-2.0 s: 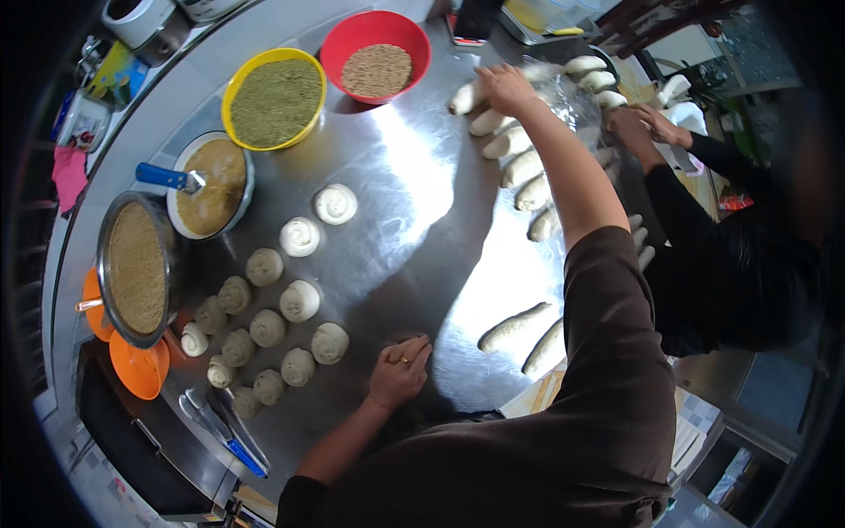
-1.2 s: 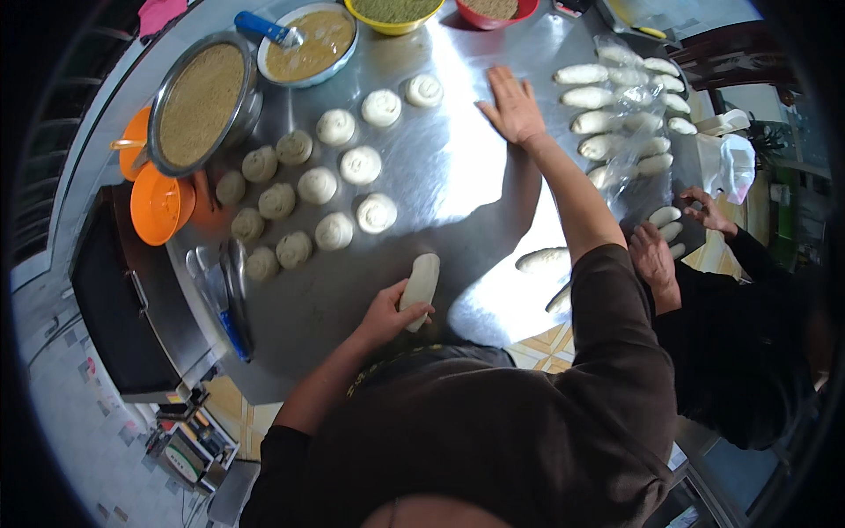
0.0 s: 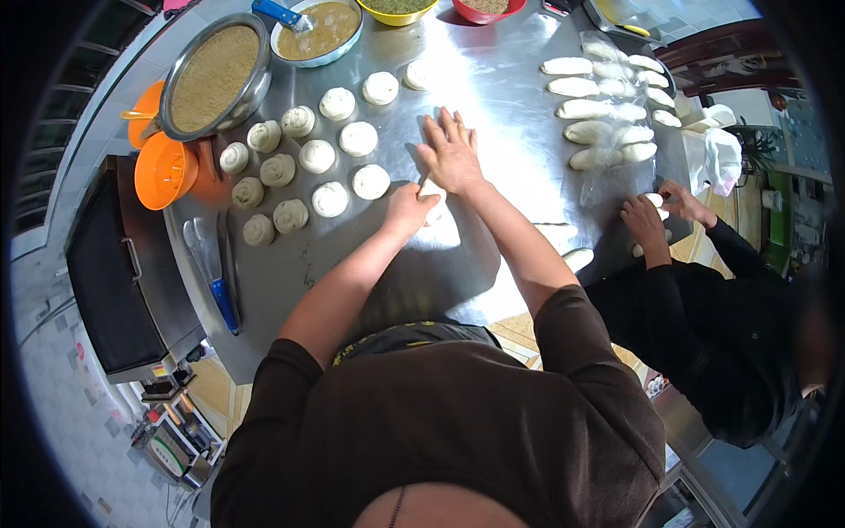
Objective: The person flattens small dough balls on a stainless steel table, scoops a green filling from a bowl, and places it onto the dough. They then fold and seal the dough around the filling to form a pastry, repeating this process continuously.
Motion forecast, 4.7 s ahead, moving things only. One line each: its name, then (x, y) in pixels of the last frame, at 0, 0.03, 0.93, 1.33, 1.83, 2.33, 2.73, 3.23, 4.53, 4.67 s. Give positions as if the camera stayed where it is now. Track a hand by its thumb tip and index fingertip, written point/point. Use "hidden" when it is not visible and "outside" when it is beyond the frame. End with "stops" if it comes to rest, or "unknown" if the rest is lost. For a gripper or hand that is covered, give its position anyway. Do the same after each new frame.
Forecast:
white dough piece: (432, 189) (431, 189) (420, 202) (436, 184) (437, 181) (433, 189) (430, 178) (433, 178) (437, 185) (438, 185)
left hand: (439, 196)/(432, 202) (439, 196)/(431, 201) (433, 217)/(423, 224) (432, 216)/(425, 224) (436, 218)/(424, 223) (433, 216)/(422, 225) (428, 216)/(417, 222) (427, 219)/(416, 225) (431, 227)/(425, 227) (431, 227)/(425, 228)
right hand: (421, 145)/(431, 116) (416, 147)/(426, 116) (400, 166)/(406, 130) (353, 54)/(340, 17) (353, 36)/(338, 20) (421, 93)/(405, 72) (444, 200)/(435, 175) (442, 205)/(433, 185) (410, 1)/outside outside

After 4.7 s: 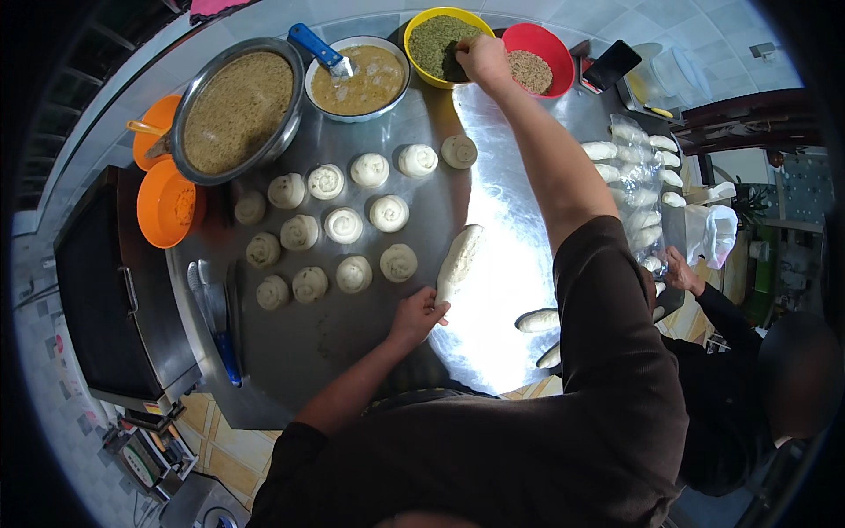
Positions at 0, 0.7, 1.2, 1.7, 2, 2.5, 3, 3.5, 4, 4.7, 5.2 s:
white dough piece: (459, 263) (458, 261) (461, 262) (452, 263) (449, 264) (452, 264) (452, 265) (456, 260) (454, 266) (448, 275) (435, 282)
left hand: (448, 305)/(441, 304) (448, 304)/(440, 303) (450, 305)/(440, 304) (446, 300)/(441, 296) (439, 302)/(436, 298) (433, 300)/(434, 299) (437, 304)/(435, 302) (435, 305)/(433, 304) (433, 307)/(432, 308) (427, 309)/(425, 309) (426, 310)/(424, 312)
right hand: (456, 52)/(457, 48) (457, 57)/(456, 50) (467, 43)/(468, 45) (473, 248)/(469, 239) (457, 280)/(460, 253) (456, 291)/(458, 262) (474, 248)/(468, 242) (486, 219)/(482, 209) (465, 234)/(466, 232) (467, 260)/(454, 241) (449, 269)/(438, 253)

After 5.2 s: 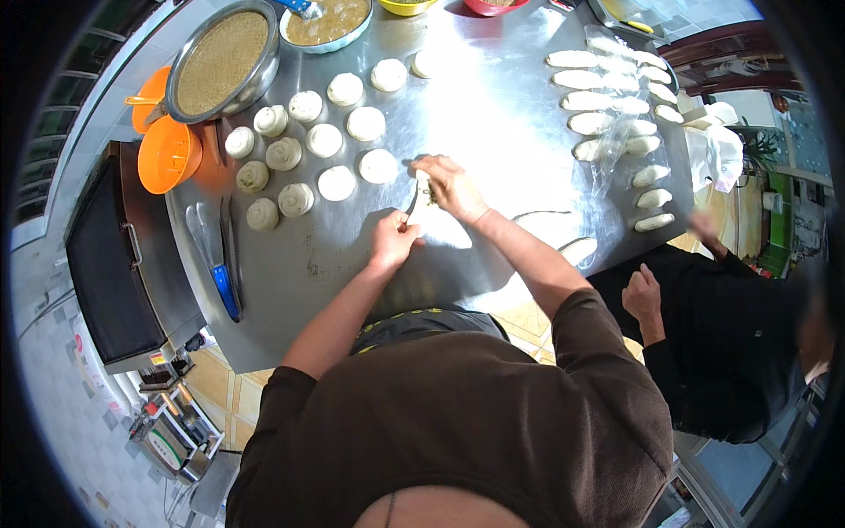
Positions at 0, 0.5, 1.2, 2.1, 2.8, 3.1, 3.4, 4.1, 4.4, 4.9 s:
white dough piece: (421, 193) (419, 189) (428, 185) (422, 204) (427, 201) (428, 212) (422, 219) (419, 225) (458, 115) (456, 54)
left hand: (417, 226)/(415, 228) (411, 228)/(411, 230) (414, 217)/(415, 219) (419, 212)/(414, 211) (415, 204)/(415, 204) (406, 208)/(409, 207) (405, 218)/(407, 217) (409, 212)/(420, 216) (436, 137)/(435, 127) (443, 92)/(437, 61)
right hand: (432, 176)/(418, 161) (430, 196)/(424, 167) (439, 191)/(434, 164) (434, 230)/(423, 176) (430, 214)/(412, 174) (429, 223)/(413, 188) (427, 236)/(417, 194) (419, 232)/(425, 198) (454, 122)/(462, 101) (453, 63)/(456, 40)

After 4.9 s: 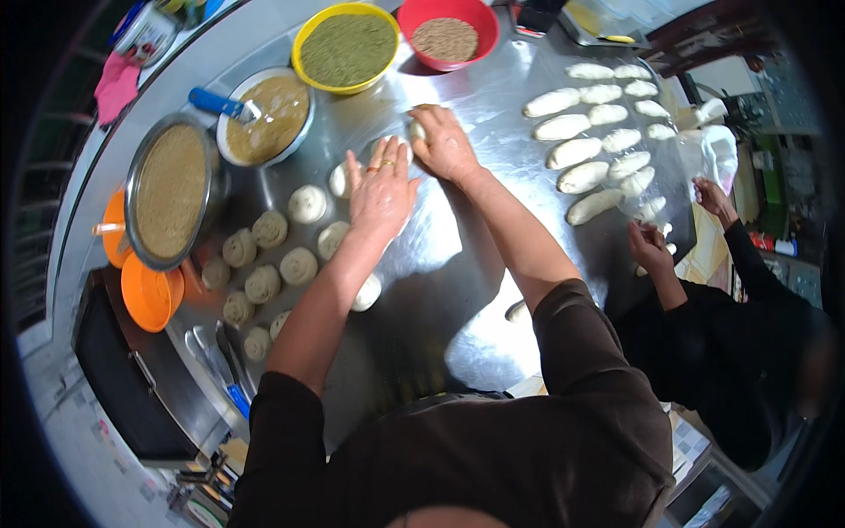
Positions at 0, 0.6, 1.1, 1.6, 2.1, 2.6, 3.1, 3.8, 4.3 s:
white dough piece: (552, 102) (552, 102) (543, 103) (427, 335) (377, 371) (422, 291) (416, 315) (419, 300) (431, 278)
clear plastic sheet: (643, 158) (638, 152) (632, 144) stops
left hand: (412, 182)/(398, 145) (424, 192)/(423, 148) (425, 285)/(424, 247) (439, 350)/(439, 337) (384, 383)/(389, 367) (433, 292)/(432, 295) (427, 311)/(424, 314) (426, 319)/(419, 318) (431, 316)/(421, 321)
right hand: (417, 140)/(415, 111) (599, 108)/(600, 110) (560, 103)/(553, 92) (450, 250)/(432, 218) (398, 328)/(390, 304) (397, 247)/(403, 208) (388, 272)/(398, 228) (401, 241)/(418, 196) (311, 129)/(293, 95)

